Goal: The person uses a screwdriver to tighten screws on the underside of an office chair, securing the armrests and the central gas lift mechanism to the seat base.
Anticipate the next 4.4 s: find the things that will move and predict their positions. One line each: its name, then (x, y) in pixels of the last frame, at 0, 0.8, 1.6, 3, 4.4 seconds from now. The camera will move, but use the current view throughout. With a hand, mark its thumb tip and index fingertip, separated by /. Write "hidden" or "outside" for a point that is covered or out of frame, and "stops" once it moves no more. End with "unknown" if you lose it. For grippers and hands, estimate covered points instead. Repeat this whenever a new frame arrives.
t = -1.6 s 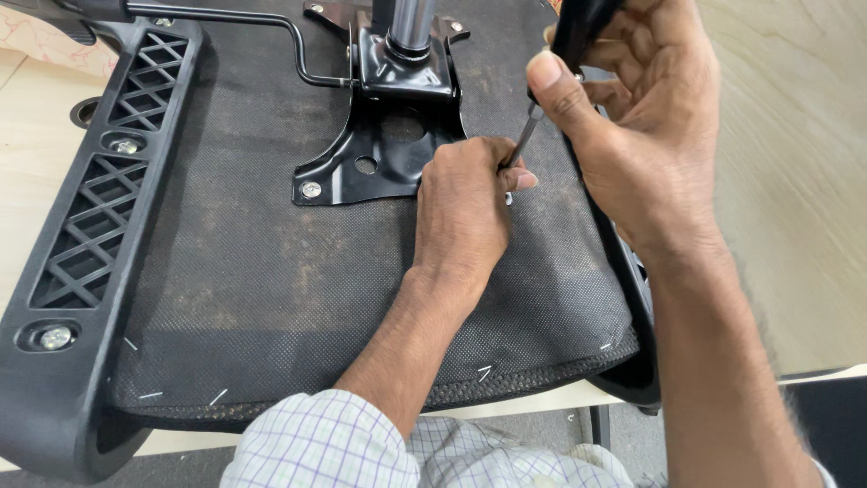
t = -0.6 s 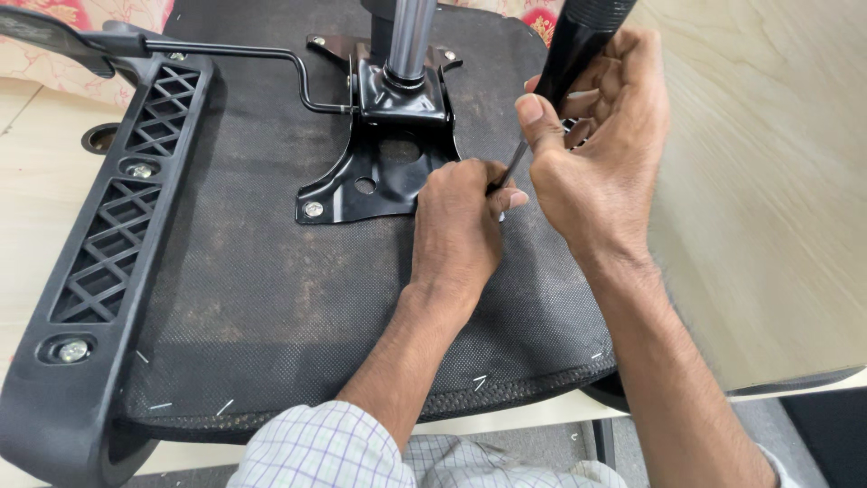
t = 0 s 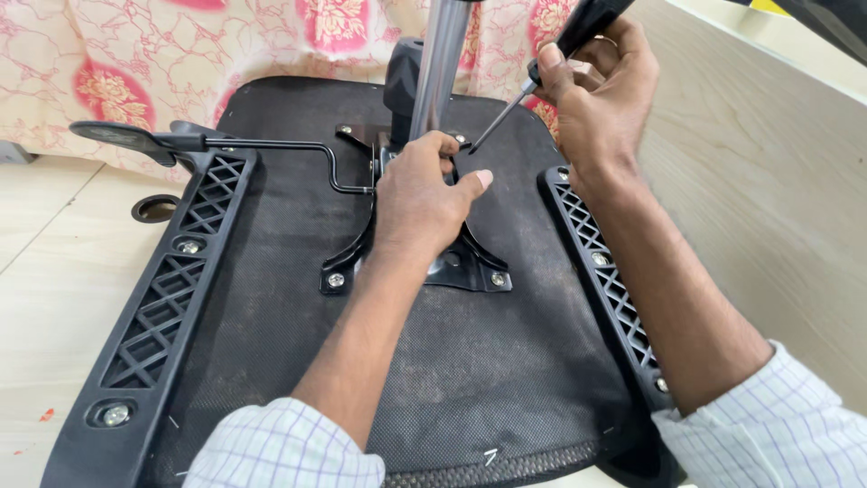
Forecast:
black-handled screwdriver: (545, 70) (510, 42) (496, 47) (496, 59) (491, 65)
left hand: (490, 177)/(455, 146) (534, 173)/(495, 155) (500, 175)/(479, 165) (500, 166)/(480, 166) (499, 169)/(481, 157)
right hand: (543, 47)/(575, 19) (497, 47)/(518, 20) (489, 54)/(502, 21) (471, 54)/(489, 52) (477, 63)/(481, 49)

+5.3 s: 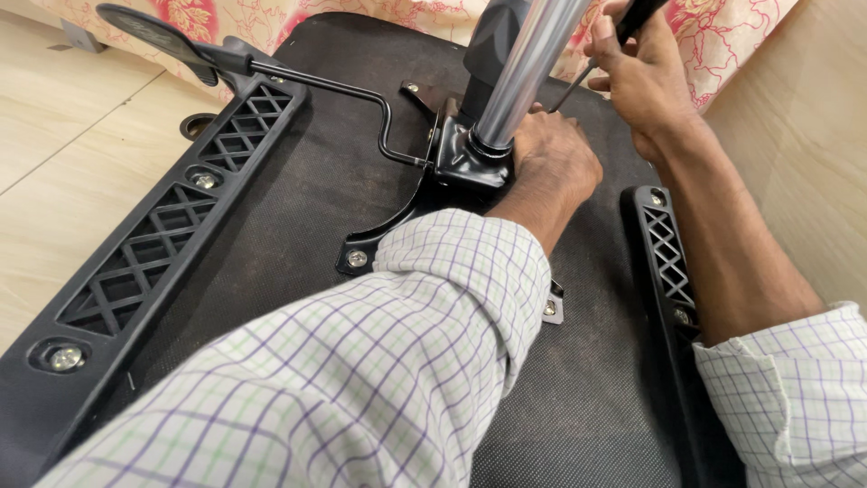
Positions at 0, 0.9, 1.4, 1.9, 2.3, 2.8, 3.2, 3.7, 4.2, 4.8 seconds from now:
right hand: (592, 24)/(604, 20) (597, 24)/(617, 20) (598, 20)/(619, 4) (601, 23)/(630, 16) (588, 28)/(597, 12) (592, 31)/(633, 20) (597, 39)/(606, 29) (583, 41)/(627, 15) (591, 36)/outside (592, 29)/(635, 21)

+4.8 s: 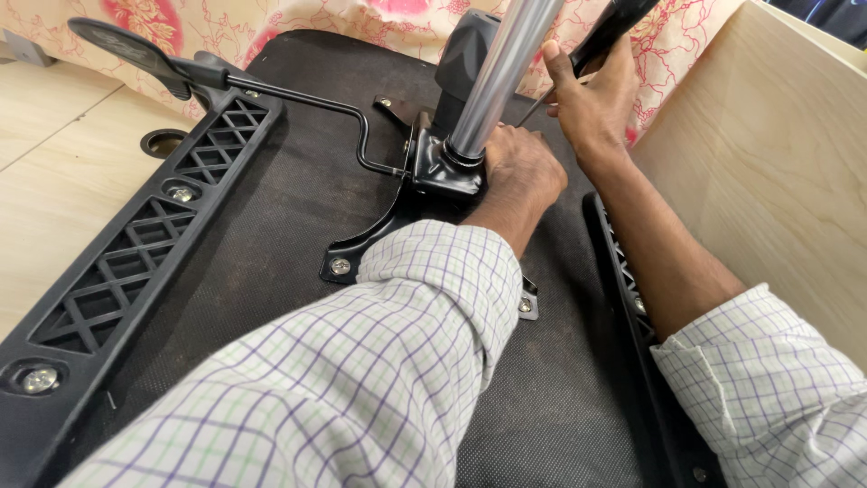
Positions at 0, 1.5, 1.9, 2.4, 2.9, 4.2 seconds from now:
black-handled screwdriver: (577, 61) outside outside outside outside outside
left hand: (546, 172)/(524, 169) (390, 65)/(363, 54) (392, 84)/(380, 72) (391, 89)/(374, 81) (398, 96)/(382, 63) (394, 63)/(393, 48)
right hand: (549, 50)/(586, 43) outside outside outside outside outside

